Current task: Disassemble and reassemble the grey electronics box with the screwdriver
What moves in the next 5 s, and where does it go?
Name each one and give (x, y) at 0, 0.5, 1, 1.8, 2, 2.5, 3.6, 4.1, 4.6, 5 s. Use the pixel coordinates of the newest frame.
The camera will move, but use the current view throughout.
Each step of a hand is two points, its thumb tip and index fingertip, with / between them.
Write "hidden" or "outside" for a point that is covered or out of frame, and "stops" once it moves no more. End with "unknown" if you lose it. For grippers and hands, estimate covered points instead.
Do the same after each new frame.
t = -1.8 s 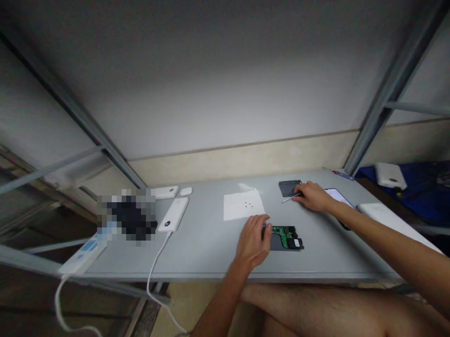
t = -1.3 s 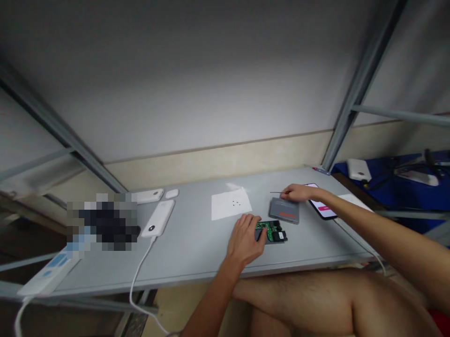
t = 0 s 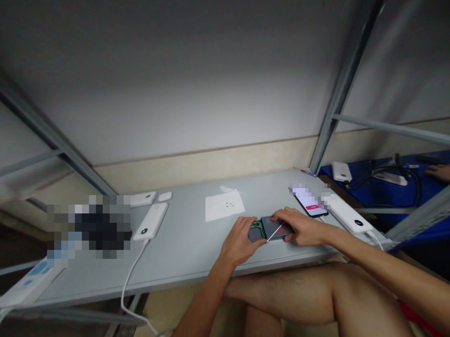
small screwdriver with red and purple handle: (279, 228) (273, 232) (264, 225) (245, 207) (246, 209) (247, 205) (255, 216) (257, 217) (265, 221) (267, 222)
grey electronics box cover: (276, 227) (272, 231) (262, 228) stops
left hand: (265, 243)/(259, 220) (249, 228)/(251, 235) (238, 219)/(243, 222) (233, 220)/(227, 210) (233, 218)/(228, 208) (234, 220)/(232, 211) (238, 217)/(241, 215) (239, 217)/(244, 218) (245, 220)/(249, 221) (247, 220)/(250, 221)
right hand: (292, 239)/(274, 224) (285, 244)/(269, 228) (265, 241)/(258, 222) (244, 207)/(243, 210) (246, 208)/(244, 210) (248, 207)/(244, 207) (257, 217)/(251, 217) (259, 218)/(252, 219) (267, 222)/(260, 222) (268, 224)/(259, 223)

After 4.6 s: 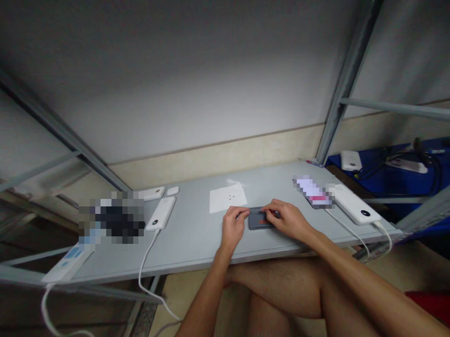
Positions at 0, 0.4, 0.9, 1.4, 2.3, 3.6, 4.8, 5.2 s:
small screwdriver with red and purple handle: (266, 212) (268, 212) (266, 215) (267, 216) (274, 204) (269, 155) (257, 162) (256, 165)
grey electronics box cover: (260, 219) (260, 219) (260, 219) (260, 219) (261, 217) (259, 186) (263, 189) (263, 190)
left hand: (246, 211)/(250, 212) (248, 211)/(251, 212) (248, 213)/(252, 215) (249, 218)/(256, 218) (257, 218)/(247, 196) (259, 187)/(259, 179) (263, 190)/(265, 180) (264, 190)/(266, 187)
right hand: (267, 212)/(260, 213) (268, 214)/(260, 213) (268, 215)/(261, 215) (275, 225)/(264, 220) (275, 204)/(282, 205) (269, 150)/(273, 145) (258, 162)/(256, 156) (256, 164)/(256, 161)

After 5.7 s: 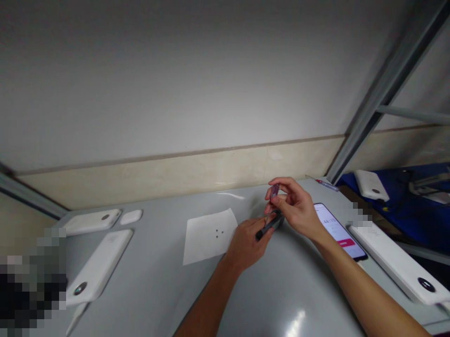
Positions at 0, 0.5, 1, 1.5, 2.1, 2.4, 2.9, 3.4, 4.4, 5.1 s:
small screwdriver with red and purple handle: (273, 196) (273, 194) (275, 201) (274, 196) (280, 204) (280, 202) (281, 209) (283, 200) (280, 201) (295, 187)
grey electronics box cover: (268, 227) (268, 226) (267, 228) (270, 230) (275, 227) (277, 226) (277, 226) (275, 227) (272, 228) (277, 217)
right hand: (269, 198)/(270, 186) (267, 202)/(272, 185) (269, 208)/(274, 194) (268, 202)/(270, 186) (273, 214)/(273, 200) (275, 208)/(267, 197) (282, 201)/(272, 207) (291, 189)/(277, 203) (289, 188)/(276, 195) (302, 169)/(297, 174)

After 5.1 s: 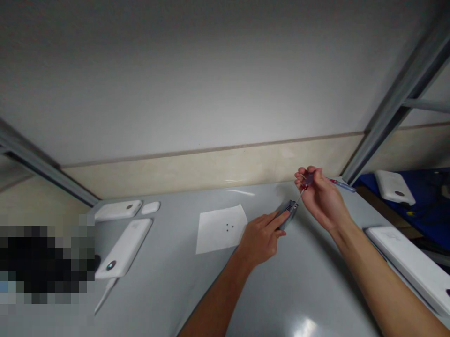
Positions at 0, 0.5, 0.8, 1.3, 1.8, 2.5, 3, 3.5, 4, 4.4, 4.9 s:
small screwdriver with red and purple handle: (306, 183) (266, 193) (244, 218) (247, 221) (256, 210) (283, 192) (282, 192) (277, 194) (265, 200) stops
grey electronics box cover: (287, 213) (278, 214) (289, 211) (289, 214) (286, 212) (280, 208) stops
tiny black screw: (233, 227) (233, 227) (233, 227) (229, 227) (233, 218) (259, 204) (256, 205) (254, 205) (246, 203) stops
left hand: (283, 230)/(291, 213) (280, 226)/(284, 218) (275, 227)/(282, 212) (276, 227)/(283, 212) (270, 222)/(277, 214) (256, 205)/(260, 205) (255, 204)/(250, 199) (250, 205)/(242, 198) (242, 201)/(236, 201) stops
right hand: (314, 165)/(309, 171) (275, 190)/(279, 189) (249, 220)/(247, 220) (250, 219)/(248, 219) (263, 205)/(262, 206) (291, 182)/(289, 186) (289, 184)/(288, 187) (283, 188)/(283, 190) (272, 200)/(271, 203) (274, 203)/(271, 207) (268, 201)/(270, 205)

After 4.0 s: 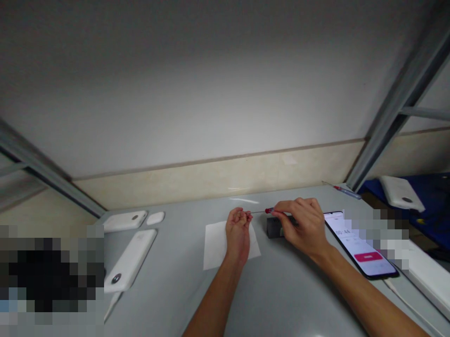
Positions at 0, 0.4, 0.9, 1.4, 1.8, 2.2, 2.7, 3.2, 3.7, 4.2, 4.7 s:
small screwdriver with red and purple handle: (269, 211) (268, 212) (270, 214) (272, 208) (268, 213) (266, 212) (282, 199) (310, 196) (307, 198) stops
grey electronics box cover: (275, 222) (275, 222) (275, 222) (275, 222) (275, 222) (275, 222) (275, 222) (300, 223) (296, 222) (299, 223) (301, 223)
grey electronics box base with green circuit board: (276, 229) (276, 229) (276, 229) (276, 229) (276, 229) (276, 229) (276, 229) (300, 231) (296, 229) (299, 230) (301, 230)
tiny black screw: (250, 213) (249, 213) (252, 214) (252, 212) (250, 213) (250, 212) (256, 205) (301, 217) stops
left hand: (246, 211)/(240, 210) (245, 210)/(240, 211) (245, 210)/(239, 211) (246, 210)/(239, 211) (244, 209)/(239, 210) (243, 210)/(237, 210) (240, 207)/(243, 205) (291, 241)/(293, 221) (286, 236)/(291, 221) stops
right hand: (276, 210)/(275, 213) (278, 213)/(275, 218) (272, 212)/(275, 215) (276, 203)/(279, 208) (271, 213)/(274, 213) (267, 215)/(266, 211) (283, 199)/(285, 193) (311, 185)/(307, 179) (307, 187)/(303, 182) stops

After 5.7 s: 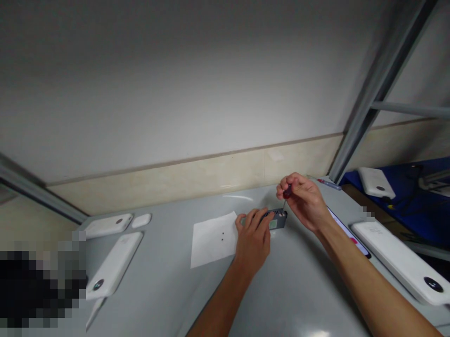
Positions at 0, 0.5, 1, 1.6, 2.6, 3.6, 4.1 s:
small screwdriver with red and purple handle: (287, 195) (289, 194) (288, 187) (289, 184) (286, 186) (300, 181) (267, 188)
grey electronics box cover: (276, 216) (281, 216) (279, 212) (277, 211) (278, 209) (268, 208) (264, 207)
grey electronics box base with green circuit board: (275, 223) (284, 223) hidden hidden hidden (266, 211) (262, 209)
left hand: (266, 227)/(275, 216) (285, 221)/(281, 219) (282, 217)/(283, 209) (281, 217)/(282, 207) (281, 217)/(282, 208) (278, 215)/(274, 205) (254, 205)/(256, 196)
right hand: (291, 180)/(288, 186) (292, 174)/(286, 182) (282, 185)/(289, 183) (291, 176)/(283, 184) (294, 175)/(280, 182) (306, 172)/(310, 175) (277, 184)/(275, 187)

